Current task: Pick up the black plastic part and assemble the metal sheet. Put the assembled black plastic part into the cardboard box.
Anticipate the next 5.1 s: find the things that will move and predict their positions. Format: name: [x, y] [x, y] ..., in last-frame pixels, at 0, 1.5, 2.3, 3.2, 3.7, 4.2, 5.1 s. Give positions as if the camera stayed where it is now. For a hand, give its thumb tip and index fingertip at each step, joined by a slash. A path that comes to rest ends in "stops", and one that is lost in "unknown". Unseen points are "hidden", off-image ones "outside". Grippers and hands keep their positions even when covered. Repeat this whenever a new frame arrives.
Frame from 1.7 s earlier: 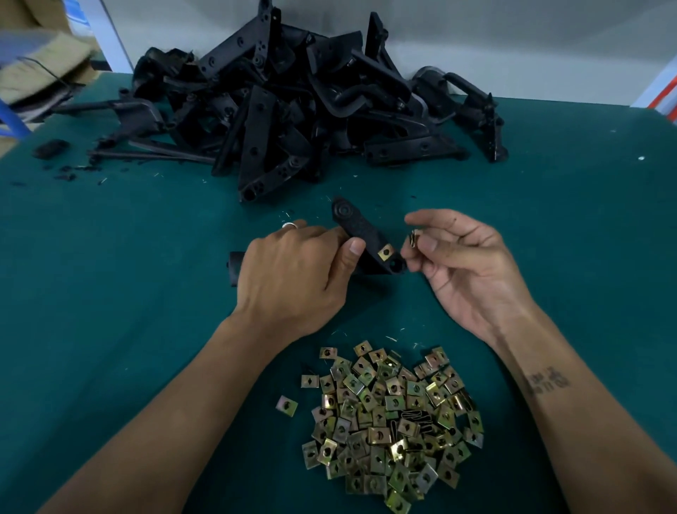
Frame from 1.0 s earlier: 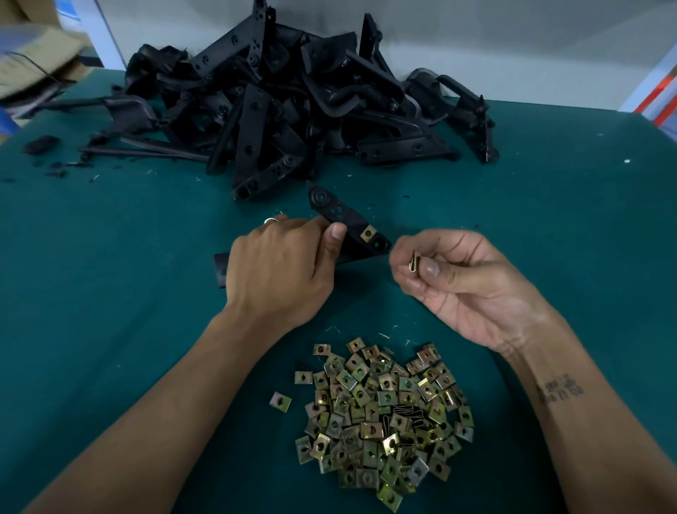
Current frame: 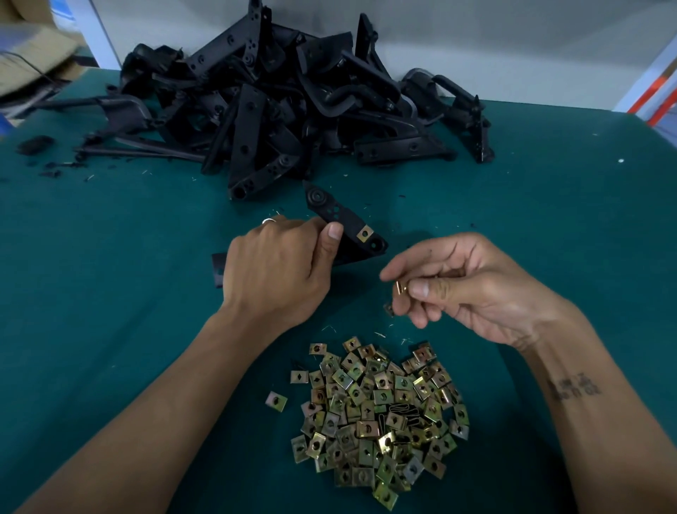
black plastic bracket: [338, 233] [361, 253] [352, 259] outside hidden hidden hidden
black plastic bracket: [472, 129] [472, 129] [472, 129] [472, 129] [472, 129] [472, 129] [571, 125]
brass metal clip: [402, 287] [372, 228] [351, 241] hidden hidden hidden hidden
left hand: [334, 217]/[304, 258] [361, 246]/[327, 268] [349, 242]/[320, 261] outside outside [405, 237]/[437, 236] [297, 223]/[317, 219]
right hand: [408, 292]/[386, 278] [379, 235]/[379, 222] [366, 232]/[356, 234] outside unknown

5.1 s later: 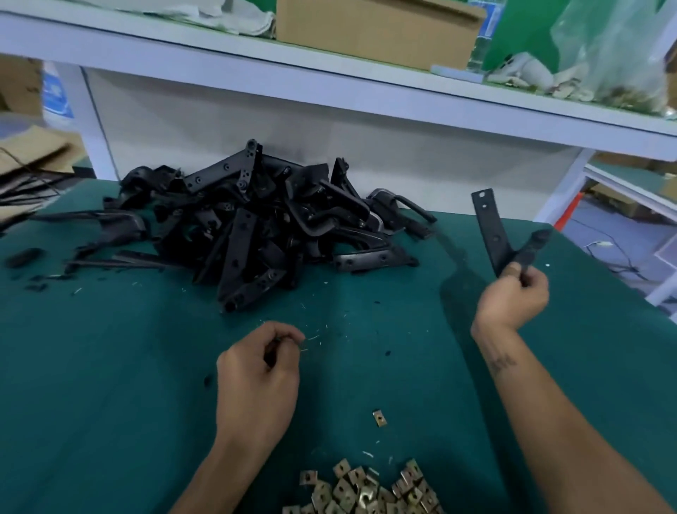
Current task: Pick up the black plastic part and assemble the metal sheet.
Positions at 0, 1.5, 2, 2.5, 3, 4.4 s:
black plastic bracket: [505, 246] [320, 350] [329, 352] [332, 356] [337, 356] [334, 362]
brass metal clip: hidden [386, 359] [382, 351] [373, 353] [375, 357] [368, 362]
left hand: [287, 339]/[308, 339] [346, 354]/[320, 374] [354, 363]/[339, 360] [350, 360]/[330, 369] [352, 365]/[334, 366] [352, 365]/[328, 375]
right hand: [513, 267]/[509, 264] [381, 366]/[385, 361] [385, 357]/[383, 340] [375, 354]/[379, 344] [374, 358]/[377, 347] [368, 365]/[373, 363]

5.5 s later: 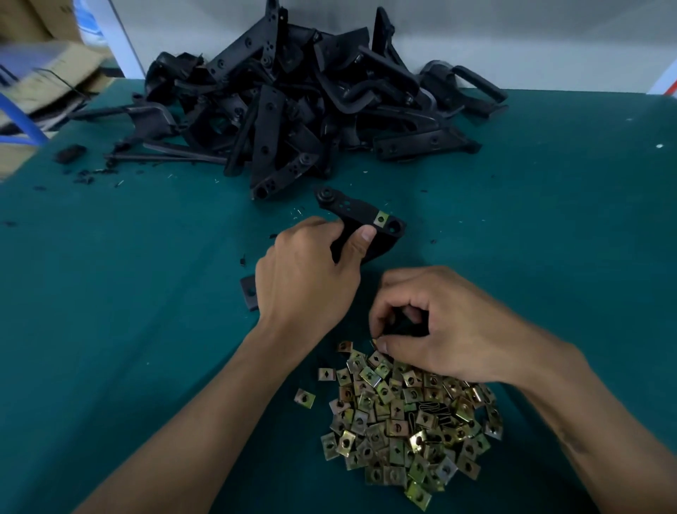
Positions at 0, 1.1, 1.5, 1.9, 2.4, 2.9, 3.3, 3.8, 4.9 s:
black plastic bracket: [349, 228] [370, 240] [386, 250] [390, 251] [395, 258] [394, 257] [392, 260] [388, 260] outside
brass metal clip: [381, 218] [406, 246] [417, 263] [420, 265] [420, 272] [421, 270] [417, 271] [413, 267] hidden
brass metal clip: [377, 343] [463, 218] [447, 219] [428, 219] [410, 220] [407, 226] [405, 229] [389, 237] hidden
left hand: [367, 221]/[333, 261] [381, 235]/[355, 266] [381, 239]/[360, 271] [384, 241]/[362, 272] [384, 244]/[374, 257] [382, 241]/[375, 259] [376, 243]/[370, 260] [369, 246]/[359, 262] outside
right hand: [373, 346]/[372, 337] [466, 229]/[460, 220] [437, 226]/[447, 210] [426, 225]/[423, 206] [411, 232]/[414, 216] [413, 234]/[417, 223] [407, 233]/[412, 222] [413, 232]/[399, 243] outside

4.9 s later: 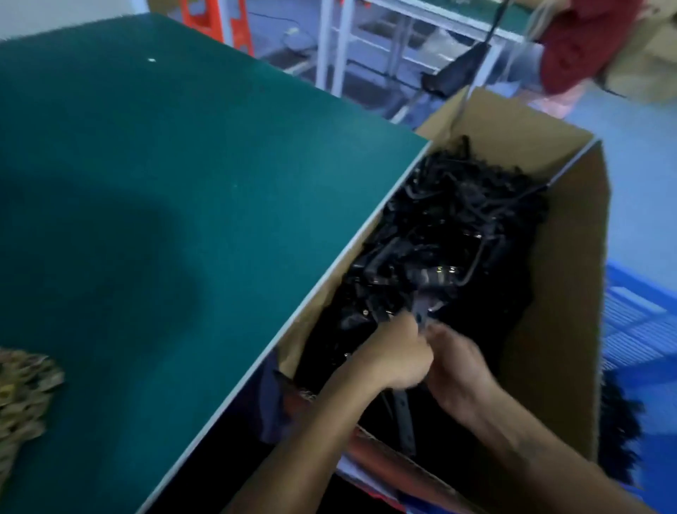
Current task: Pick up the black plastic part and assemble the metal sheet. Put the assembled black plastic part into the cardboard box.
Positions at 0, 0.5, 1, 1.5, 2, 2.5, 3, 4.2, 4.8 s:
left hand: [416, 336]/[413, 335] [448, 396]/[446, 399] outside outside outside outside outside outside outside
right hand: [415, 334]/[403, 323] [419, 450]/[414, 453] [167, 209]/[156, 210] outside outside outside outside outside outside

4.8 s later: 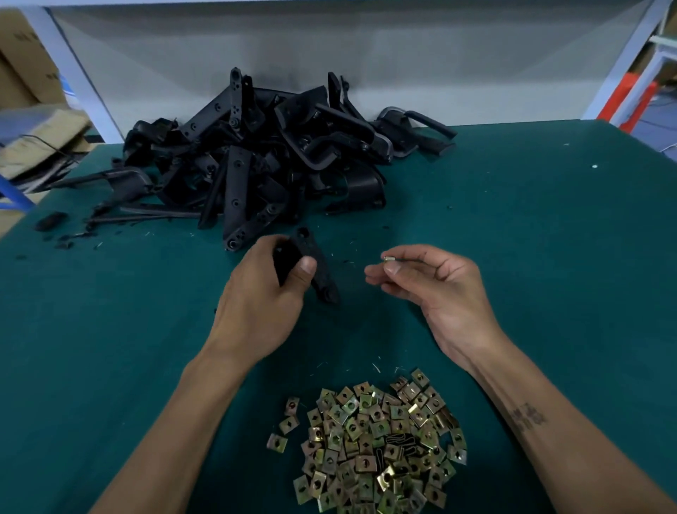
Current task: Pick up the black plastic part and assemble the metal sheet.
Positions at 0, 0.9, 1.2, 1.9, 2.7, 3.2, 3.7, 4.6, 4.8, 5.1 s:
black plastic bracket: [296, 267] [309, 303] [308, 304] [304, 304] [235, 287] [240, 284] [256, 295] [286, 305] [294, 315] [301, 314]
brass metal clip: [389, 259] [375, 280] [368, 279] [364, 281] [249, 216] [273, 223] [311, 243] [341, 286] [352, 302] [361, 309]
brass metal clip: hidden hidden hidden hidden hidden hidden hidden [374, 276] [360, 271] [363, 264]
left hand: [310, 253]/[293, 243] [352, 279]/[333, 272] [348, 282]/[335, 276] [348, 279]/[332, 279] [247, 228]/[255, 246] [255, 228]/[259, 252] [288, 239]/[298, 253] [318, 274]/[316, 285] [329, 286]/[329, 292] [342, 293]/[343, 295]
right hand: [389, 268]/[383, 256] [381, 284]/[385, 277] [376, 283]/[385, 280] [370, 286]/[377, 285] [356, 306]/[341, 299] [304, 362]/[291, 346] [293, 419]/[293, 416] [379, 284]/[375, 270] [366, 284]/[363, 269] [369, 277]/[365, 260]

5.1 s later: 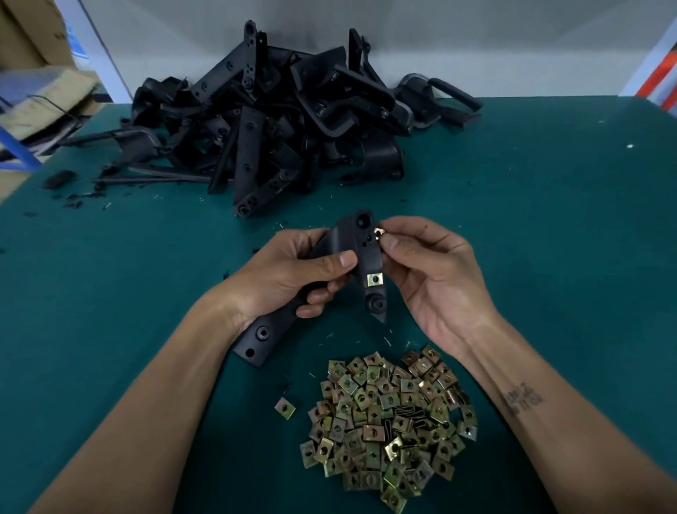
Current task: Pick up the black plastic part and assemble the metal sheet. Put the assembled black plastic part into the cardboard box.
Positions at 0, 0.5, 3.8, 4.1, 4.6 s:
black plastic bracket: [377, 161] [377, 161] [377, 161] [377, 161] [411, 136]
left hand: [356, 262]/[357, 265] [356, 262]/[354, 267] [423, 249]/[456, 246] [298, 224]/[316, 228] [306, 224]/[322, 233]
right hand: [386, 246]/[382, 228] [380, 244]/[385, 230] [668, 347]/[673, 331] [407, 149]/[408, 157] [464, 138]/[450, 148]

